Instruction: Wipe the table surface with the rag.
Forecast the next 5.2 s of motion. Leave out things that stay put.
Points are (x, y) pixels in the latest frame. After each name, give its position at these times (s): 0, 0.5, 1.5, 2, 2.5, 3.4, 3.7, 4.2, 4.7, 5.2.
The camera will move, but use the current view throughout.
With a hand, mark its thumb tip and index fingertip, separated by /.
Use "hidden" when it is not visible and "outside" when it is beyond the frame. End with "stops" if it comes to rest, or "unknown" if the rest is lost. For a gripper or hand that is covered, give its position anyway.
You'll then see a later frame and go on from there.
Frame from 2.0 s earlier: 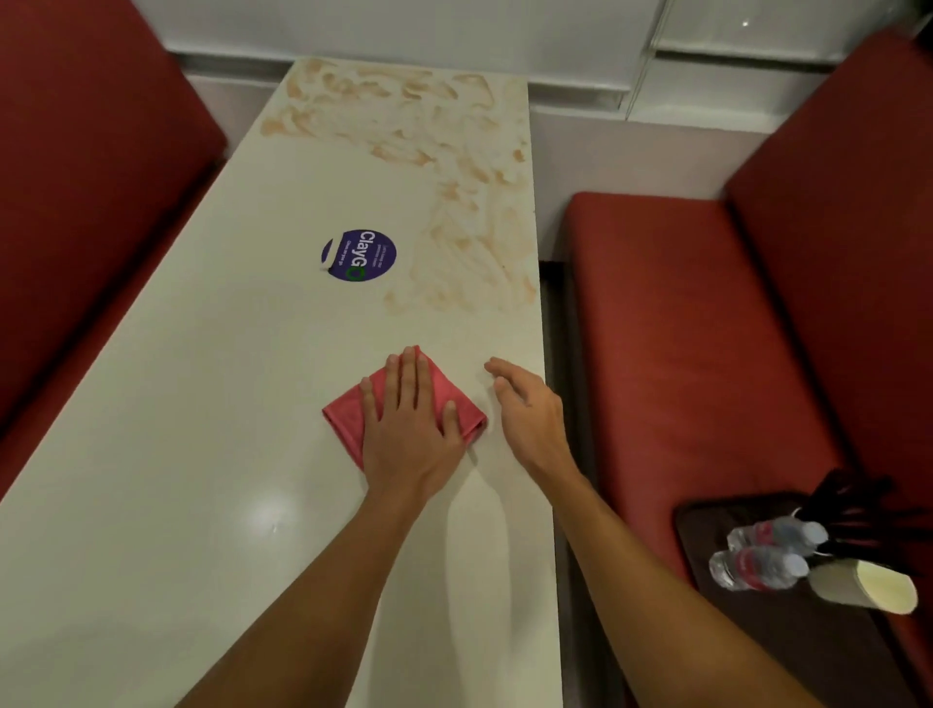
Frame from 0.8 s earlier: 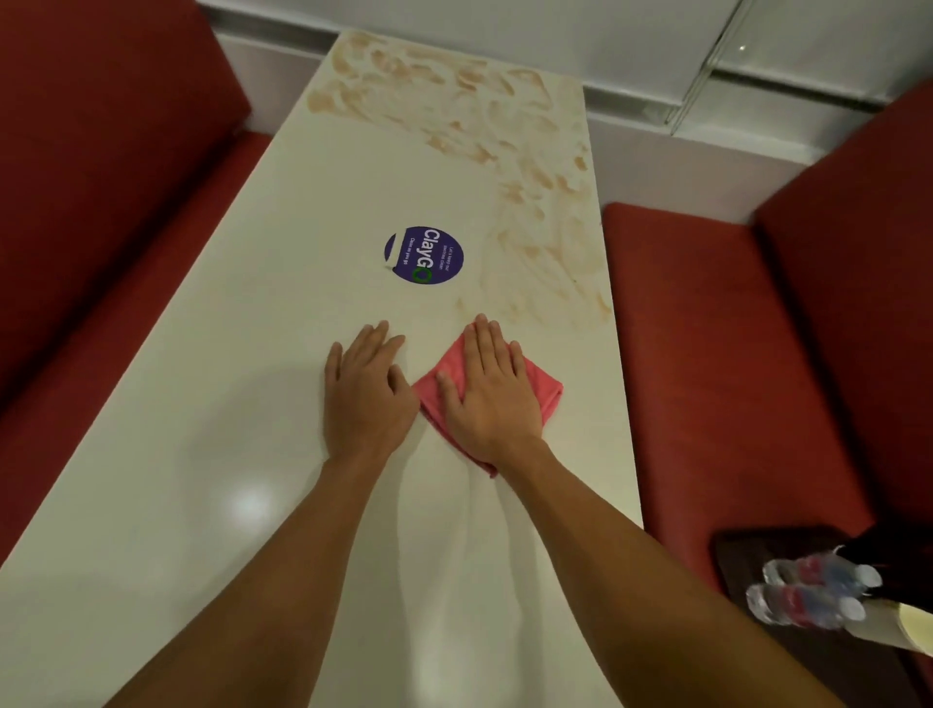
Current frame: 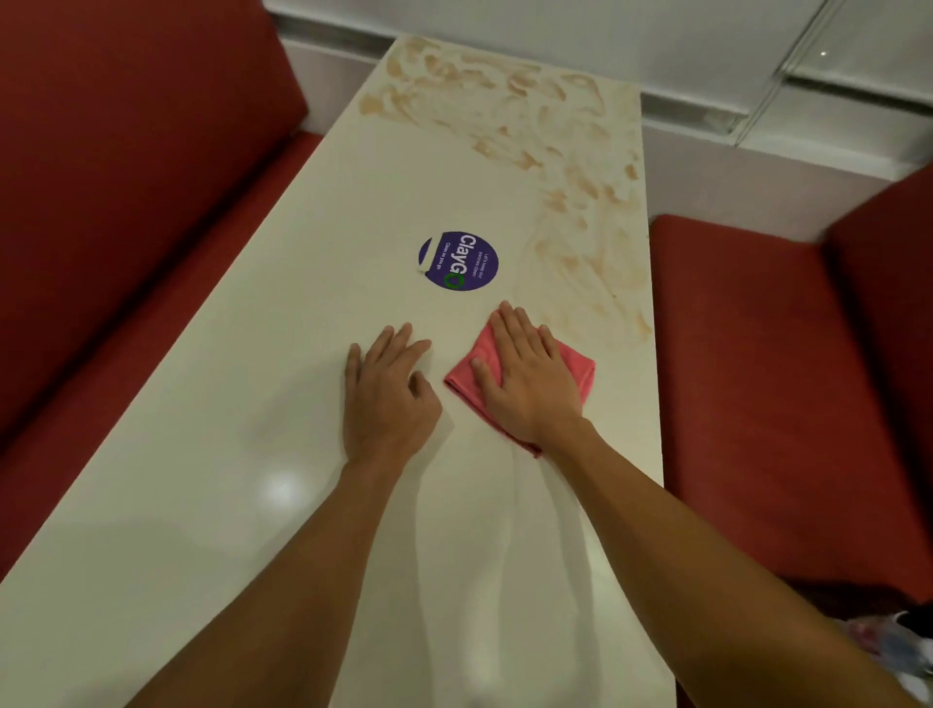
pink folded rag: (522, 380) (523, 392) (610, 437) (621, 373) (619, 391) (616, 355) (616, 407) (626, 369) (628, 359) (630, 333)
left hand: (409, 378)/(422, 340) (406, 381)/(416, 342) (490, 373)/(490, 337) (504, 355)/(498, 319) stops
right hand: (478, 354)/(498, 311) (475, 375)/(492, 324) (581, 399)/(620, 359) (594, 340)/(643, 315) (595, 356)/(641, 330) (592, 324)/(628, 295) (593, 381)/(622, 342) (608, 338)/(639, 310) (616, 335)/(639, 307) (617, 303)/(644, 280)

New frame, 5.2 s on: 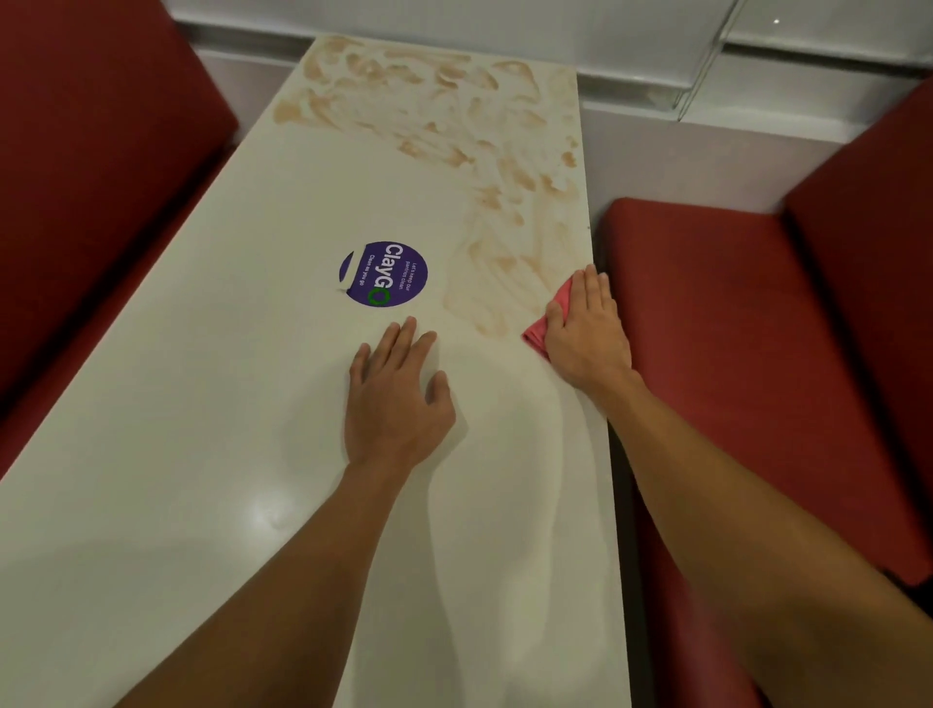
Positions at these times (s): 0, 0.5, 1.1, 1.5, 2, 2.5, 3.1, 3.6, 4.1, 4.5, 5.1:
pink folded rag: (574, 333) (564, 415) (560, 370) (553, 363) (553, 358) (567, 358) (556, 346) (554, 376) (558, 365) (558, 370) (498, 337)
left hand: (434, 375)/(425, 332) (431, 376)/(423, 332) (430, 374)/(423, 330) (421, 377)/(420, 331) (421, 376)/(419, 330) (423, 374)/(419, 329) (420, 374)/(418, 328) (420, 373)/(412, 328) (413, 365)/(399, 324) (405, 368)/(392, 330) (403, 367)/(392, 328)
right hand: (556, 303)/(584, 274) (541, 390)/(568, 347) (514, 343)/(542, 303) (512, 334)/(543, 297) (503, 333)/(522, 292) (531, 335)/(555, 296) (504, 327)/(520, 284) (499, 369)/(504, 319) (508, 350)/(520, 303) (506, 367)/(503, 317) (448, 328)/(455, 283)

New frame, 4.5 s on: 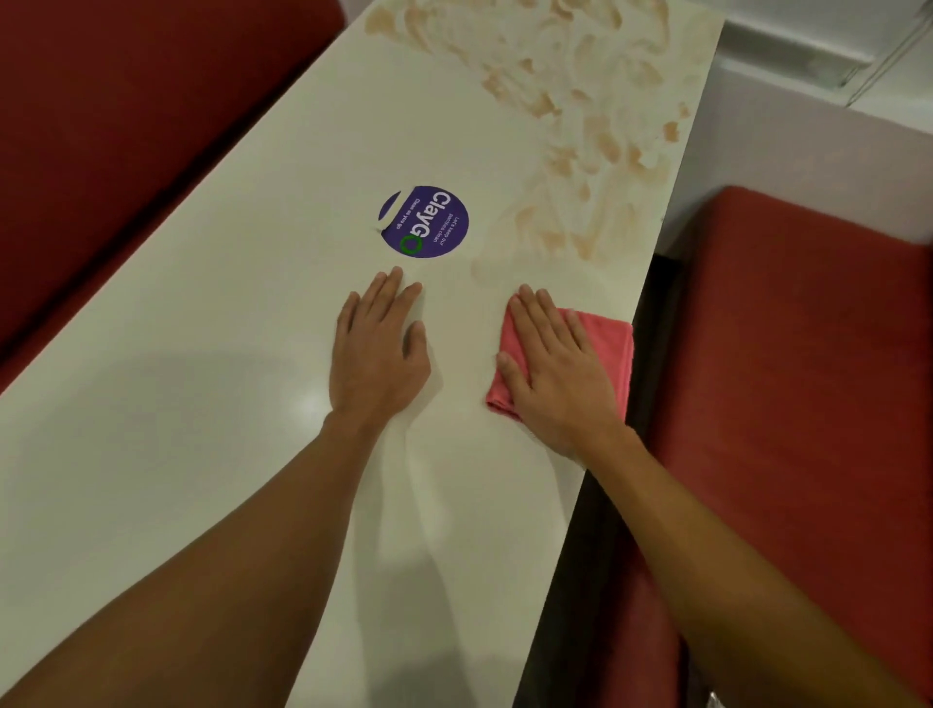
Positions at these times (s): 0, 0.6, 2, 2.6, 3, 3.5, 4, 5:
pink folded rag: (561, 369) (514, 318) (337, 385) (511, 347) (526, 264) (529, 328) (468, 337) (597, 296)
left hand: (410, 325)/(410, 283) (408, 324)/(410, 281) (160, 396)/(156, 352) (406, 299)/(416, 259) (419, 290)/(422, 251) (409, 291)/(421, 251) (285, 312)/(299, 273) (489, 261)/(475, 226)
right hand: (508, 352)/(523, 298) (464, 296)/(487, 250) (278, 407)/(267, 349) (468, 320)/(490, 274) (485, 240)/(507, 204) (486, 304)/(504, 259) (415, 318)/(436, 268) (569, 263)/(614, 234)

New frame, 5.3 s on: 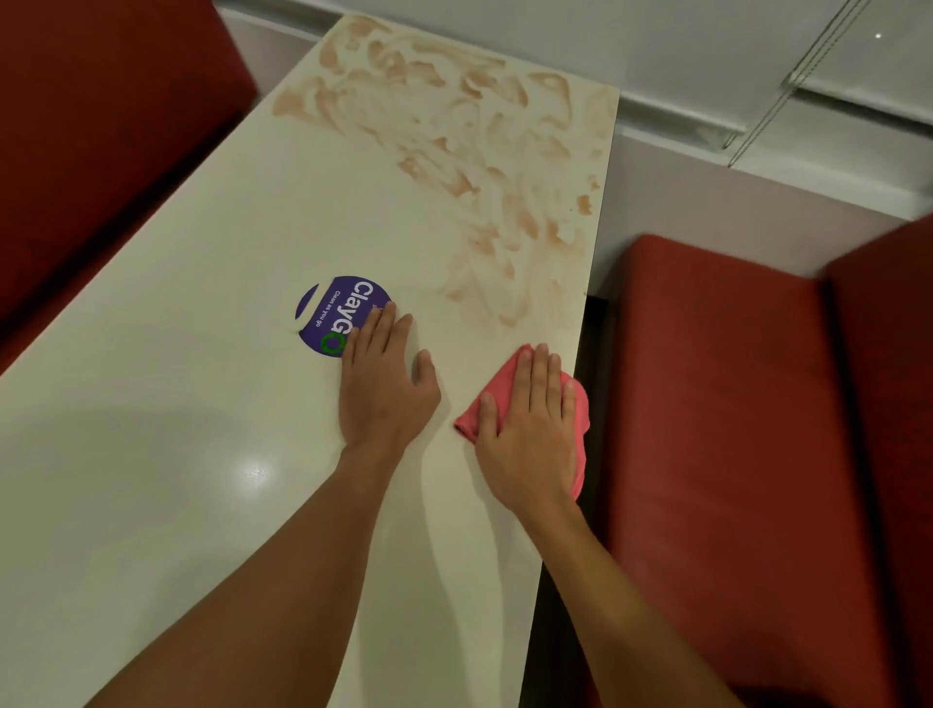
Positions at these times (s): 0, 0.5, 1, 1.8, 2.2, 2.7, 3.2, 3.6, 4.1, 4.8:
pink folded rag: (526, 423) (533, 406) (544, 359) (546, 352) (544, 371) (540, 370) (531, 376) (517, 368) (536, 357) (514, 359)
left hand: (419, 354)/(401, 316) (418, 355)/(400, 316) (419, 354)/(400, 317) (418, 354)/(401, 317) (418, 353)/(401, 316) (418, 356)/(401, 318) (411, 356)/(400, 315) (407, 355)/(400, 316) (404, 354)/(394, 319) (399, 353)/(386, 318)
right hand: (494, 394)/(539, 350) (509, 382)/(557, 344) (523, 336)/(566, 303) (525, 328)/(568, 294) (519, 350)/(563, 313) (513, 352)/(548, 311) (485, 370)/(502, 319) (469, 365)/(478, 313) (490, 353)/(496, 303) (467, 363)/(469, 311)

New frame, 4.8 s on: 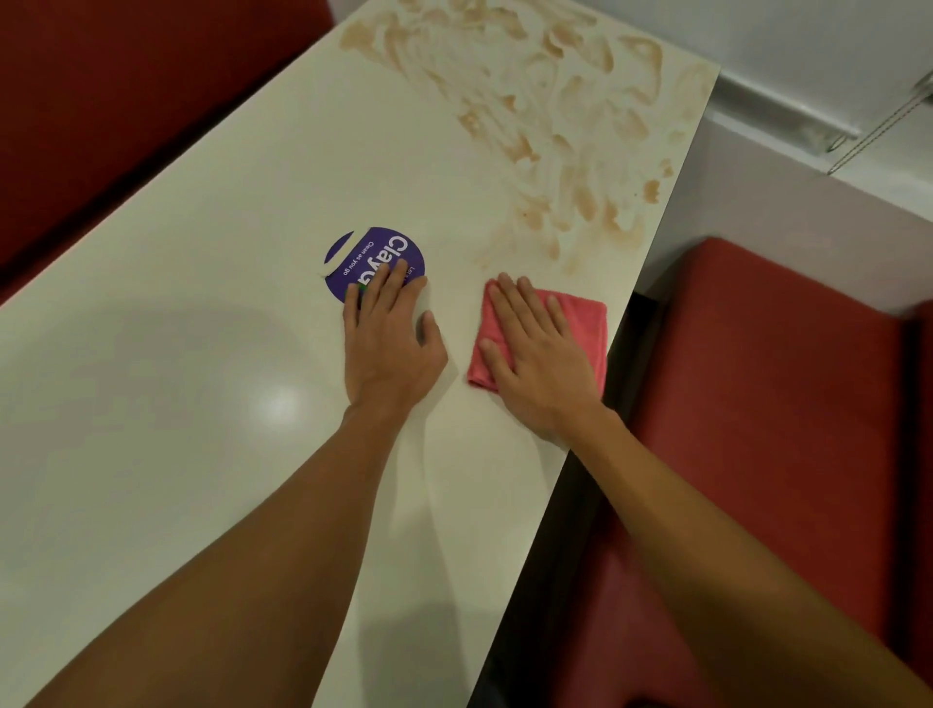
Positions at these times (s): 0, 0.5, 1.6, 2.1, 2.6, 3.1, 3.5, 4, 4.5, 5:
pink folded rag: (539, 345) (541, 327) (523, 333) (572, 338) (586, 314) (576, 302) (580, 298) (547, 275) (531, 278) (545, 277)
left hand: (421, 317)/(414, 278) (419, 317)/(413, 279) (416, 320)/(414, 280) (414, 317)/(414, 283) (449, 272)/(445, 243) (450, 271)/(446, 240) (449, 274)/(445, 240) (442, 276)/(442, 239) (437, 277)/(438, 242) (433, 278)/(433, 244)
right hand: (488, 339)/(502, 285) (492, 314)/(506, 262) (474, 336)/(471, 282) (526, 325)/(541, 274) (553, 297)/(582, 255) (533, 274)/(569, 238) (542, 266)/(578, 232) (500, 255)/(522, 213) (486, 278)/(488, 229) (500, 274)/(499, 227)

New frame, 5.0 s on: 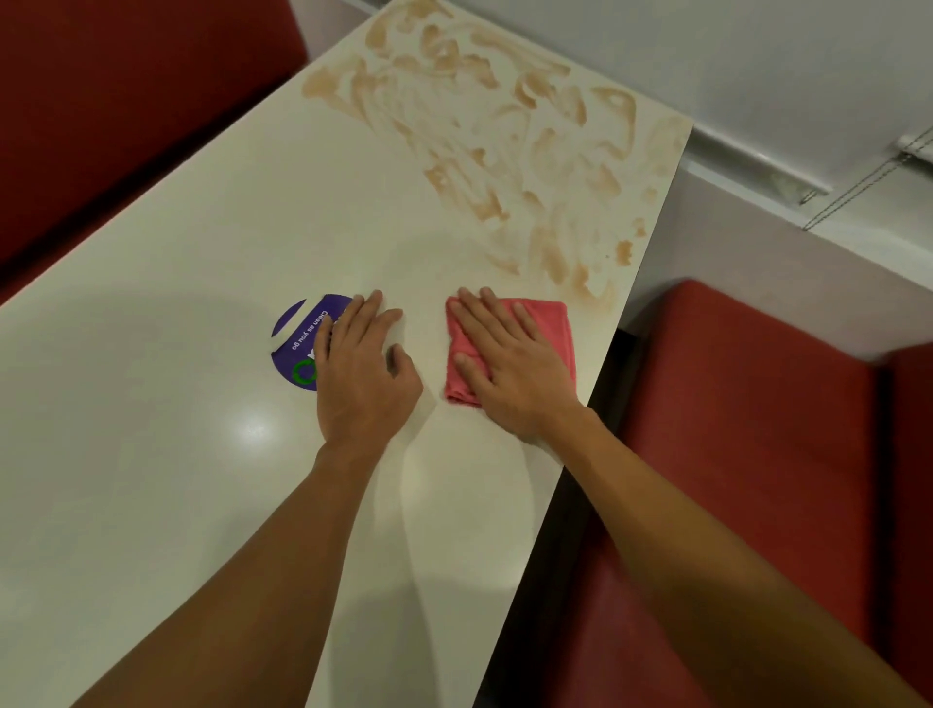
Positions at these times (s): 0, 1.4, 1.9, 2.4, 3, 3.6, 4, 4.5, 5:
pink folded rag: (509, 353) (579, 321) (582, 310) (584, 300) (567, 319) (573, 314) (561, 308) (521, 288) (513, 294)
left hand: (389, 352)/(391, 314) (447, 308)/(441, 270) (448, 307)/(441, 270) (447, 308)/(442, 270) (443, 308)/(439, 270) (439, 306)/(436, 269) (432, 307)/(428, 271) (420, 307)/(418, 274) (418, 308)/(417, 276)
right hand: (460, 352)/(461, 299) (558, 300)/(598, 269) (563, 291)/(603, 261) (560, 273)/(601, 248) (524, 303)/(547, 260) (539, 287)/(574, 254) (517, 281)/(546, 244) (473, 271)/(490, 229) (468, 297)/(463, 249)

